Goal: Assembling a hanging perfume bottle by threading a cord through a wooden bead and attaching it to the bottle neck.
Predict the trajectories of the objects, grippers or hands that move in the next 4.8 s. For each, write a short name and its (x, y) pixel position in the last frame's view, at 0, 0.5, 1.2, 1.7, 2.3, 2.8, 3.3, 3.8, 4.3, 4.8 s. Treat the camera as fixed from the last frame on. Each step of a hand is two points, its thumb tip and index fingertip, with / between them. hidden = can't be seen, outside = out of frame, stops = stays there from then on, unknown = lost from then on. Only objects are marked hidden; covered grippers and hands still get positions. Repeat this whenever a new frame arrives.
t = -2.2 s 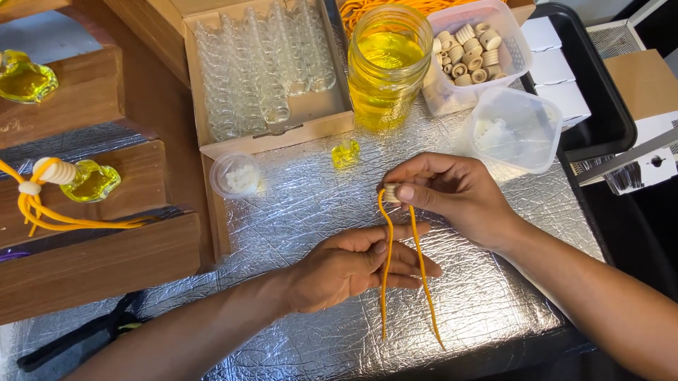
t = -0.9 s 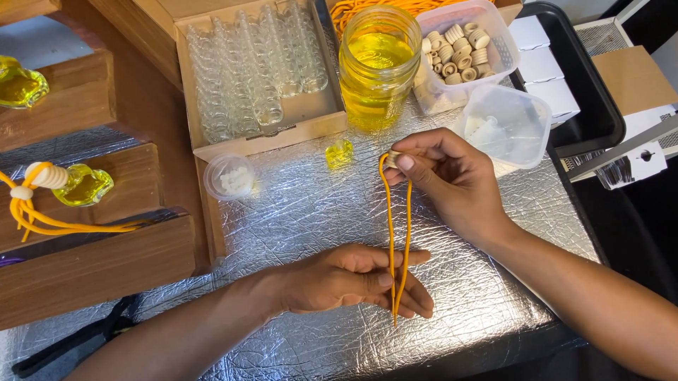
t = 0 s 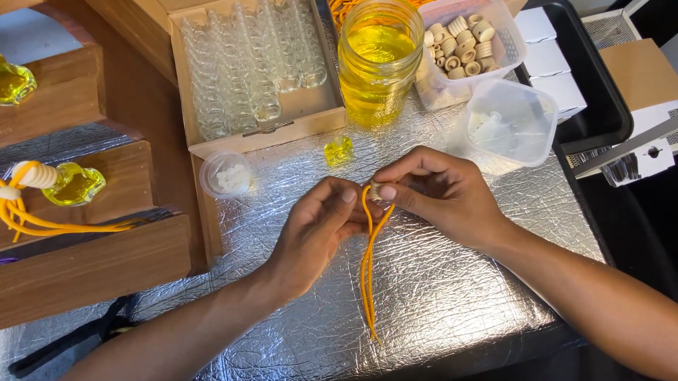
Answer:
ribbed wooden bottle cap: (375, 192) (378, 192) (381, 190) (377, 204) (379, 202) (386, 184) (380, 191) (386, 176) (391, 161) (378, 169)
length of orange cord: (371, 243) (388, 238) (396, 240) (391, 247) (374, 250) (387, 234) (363, 248) (387, 233) (392, 226) (391, 232)
left hand: (350, 197)/(364, 202) (364, 209)/(371, 193) (366, 211)/(374, 187) (346, 195)/(374, 190) (374, 226)/(402, 231) (387, 250)/(407, 264) (376, 229)/(398, 239) (391, 253)/(402, 256) (396, 265)/(400, 275) (404, 290)/(413, 301)
right hand: (385, 196)/(378, 181) (387, 196)/(380, 183) (389, 193)/(384, 180) (388, 206)/(377, 194) (385, 208)/(375, 192) (394, 184)/(389, 172) (389, 190)/(384, 179) (391, 174)/(389, 166) (397, 161)/(397, 152) (386, 172)/(385, 163)

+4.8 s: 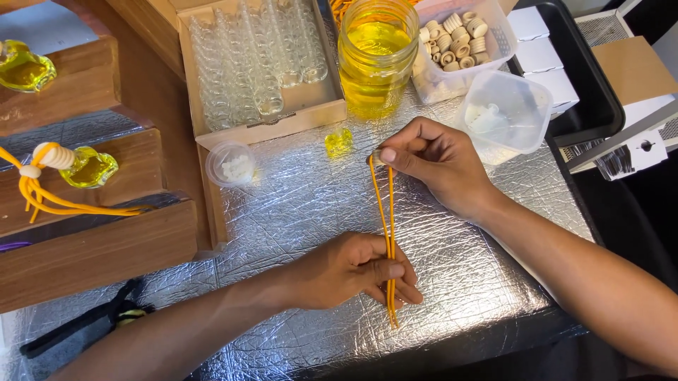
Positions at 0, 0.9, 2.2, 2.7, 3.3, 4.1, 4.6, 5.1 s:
ribbed wooden bottle cap: (378, 157) (384, 147) (382, 153) (382, 164) (382, 173) (384, 171) (381, 174) (382, 177)
length of orange cord: (391, 217) (394, 215) (385, 214) (388, 221) (387, 226) (384, 225) (382, 229) (377, 232)
small glass bottle of yellow perfume: (338, 144) (338, 144) (355, 163) (374, 189) (374, 193) stops
left hand: (403, 271)/(411, 283) (406, 302)/(412, 304) (342, 198)/(362, 185) (378, 217)/(375, 206) (377, 202)/(385, 184) (366, 191)/(388, 183) (370, 202)/(380, 184) (373, 206)/(377, 185)
right hand: (386, 159)/(385, 152) (391, 147)/(389, 141) (392, 149)/(389, 141) (388, 167)/(385, 152) (390, 177)/(384, 159) (391, 177)/(388, 158) (388, 181)/(385, 163) (385, 188)/(385, 166)

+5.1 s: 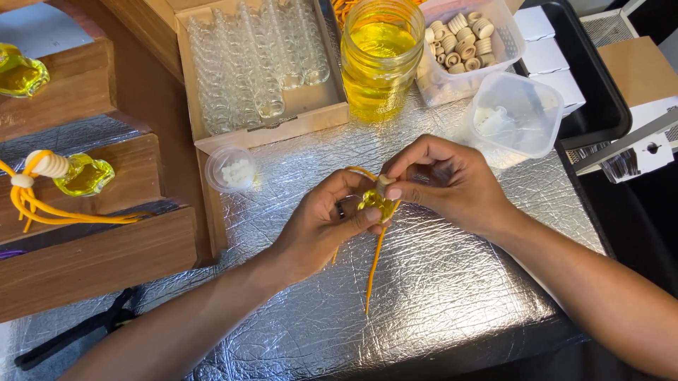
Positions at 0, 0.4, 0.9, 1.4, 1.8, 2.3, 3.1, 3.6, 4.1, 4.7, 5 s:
small glass bottle of yellow perfume: (378, 204) (377, 201) (377, 201) (376, 198) (373, 197) (365, 200) (375, 195) (376, 200) (377, 207) (377, 212) (379, 212)
left hand: (376, 214)/(379, 191) (365, 202)/(371, 192) (368, 199)/(366, 184) (379, 219)/(370, 195) (375, 217)/(366, 180) (375, 212)/(365, 188) (371, 211)/(376, 182) (373, 212)/(386, 192) (379, 218)/(388, 200) (376, 220)/(384, 212) (378, 225)/(386, 211)
right hand: (388, 195)/(388, 173) (383, 192)/(384, 170) (383, 190)/(384, 171) (382, 185)/(388, 167) (383, 186)/(389, 168) (379, 192)/(382, 171) (384, 191)/(376, 173) (384, 195)/(374, 176) (384, 205)/(381, 190) (381, 207)/(371, 191) (385, 205)/(369, 187)

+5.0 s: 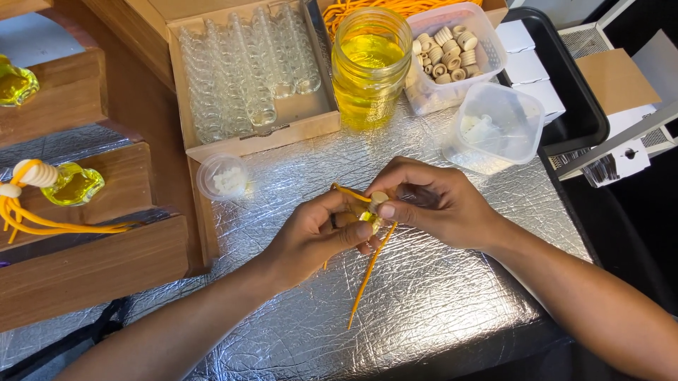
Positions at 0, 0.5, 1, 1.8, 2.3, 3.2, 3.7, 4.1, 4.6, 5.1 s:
ribbed wooden bottle cap: (378, 200) (376, 202) (376, 200) (381, 195) (379, 198) (379, 200) (378, 169) (376, 168) stops
length of orange cord: (376, 253) (376, 253) (376, 252) (378, 251) (377, 252) (376, 253) (376, 230) (378, 227) (354, 256) (352, 199)
small glass bottle of yellow perfume: (370, 218) (368, 219) (363, 216) (370, 213) (368, 215) (367, 217) (370, 184) stops
left hand: (369, 231)/(377, 217) (368, 227)/(369, 209) (370, 231)/(365, 212) (365, 224)/(382, 203) (371, 236)/(375, 213) (377, 236)/(374, 212) (311, 254)/(362, 212) (317, 253)/(341, 252) (332, 211)/(355, 207) (336, 195)/(347, 192)
right hand: (376, 211)/(360, 194) (376, 212)/(361, 194) (375, 211)/(360, 195) (378, 204)/(365, 190) (379, 209)/(366, 192) (378, 210)/(365, 195) (381, 184)/(373, 159) (376, 195)/(372, 169) (371, 250)/(360, 243) (376, 206)/(375, 200)

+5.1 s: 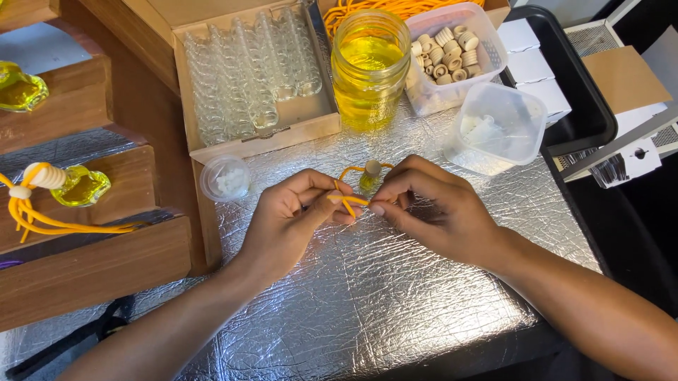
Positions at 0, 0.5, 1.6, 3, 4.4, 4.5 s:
length of orange cord: (351, 200) (349, 198) (359, 221) (362, 215) (372, 201) (370, 202)
left hand: (336, 196)/(347, 194) (344, 198)/(351, 197) (355, 213)/(367, 214) (357, 219)/(367, 228) (356, 233)/(358, 244) (356, 233)/(358, 244)
right hand: (375, 207)/(374, 202) (363, 211)/(367, 207) (363, 210)/(357, 203) (373, 211)/(356, 204) (445, 59)/(442, 70) (446, 59)/(441, 70)

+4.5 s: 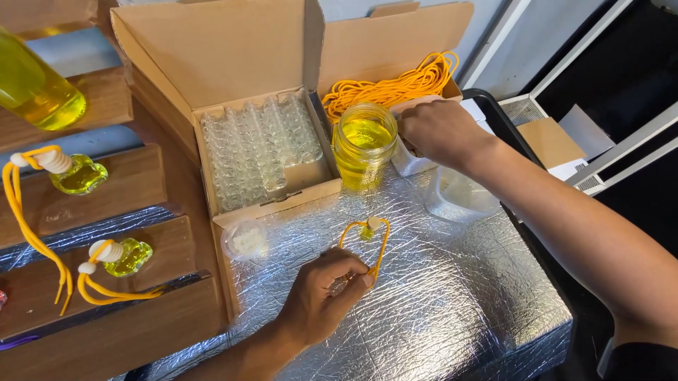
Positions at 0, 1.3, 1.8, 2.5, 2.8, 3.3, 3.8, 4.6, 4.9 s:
length of orange cord: (380, 252) (378, 261) (371, 271) (369, 270) (367, 270) (366, 270) (366, 271) (366, 275) (369, 268)
small round wooden bead: hidden (385, 231) (377, 260) (377, 262) (376, 262) (371, 264) (369, 263) (366, 261) (368, 257)
left hand: (370, 279)/(370, 288) (364, 274)/(369, 280) (365, 270)/(369, 274) (368, 275)/(370, 279) (367, 275)/(369, 281) (364, 274)/(366, 279) (365, 277)/(363, 287) (364, 268)/(364, 278) (367, 267)/(367, 270)
right hand: (420, 133)/(418, 140) (393, 247)/(381, 240) (384, 269)/(375, 255) (381, 276)/(372, 259) (380, 275)/(369, 259) (382, 272)/(363, 258) (381, 276)/(367, 264) (377, 271)/(364, 254) (381, 260)/(371, 248)

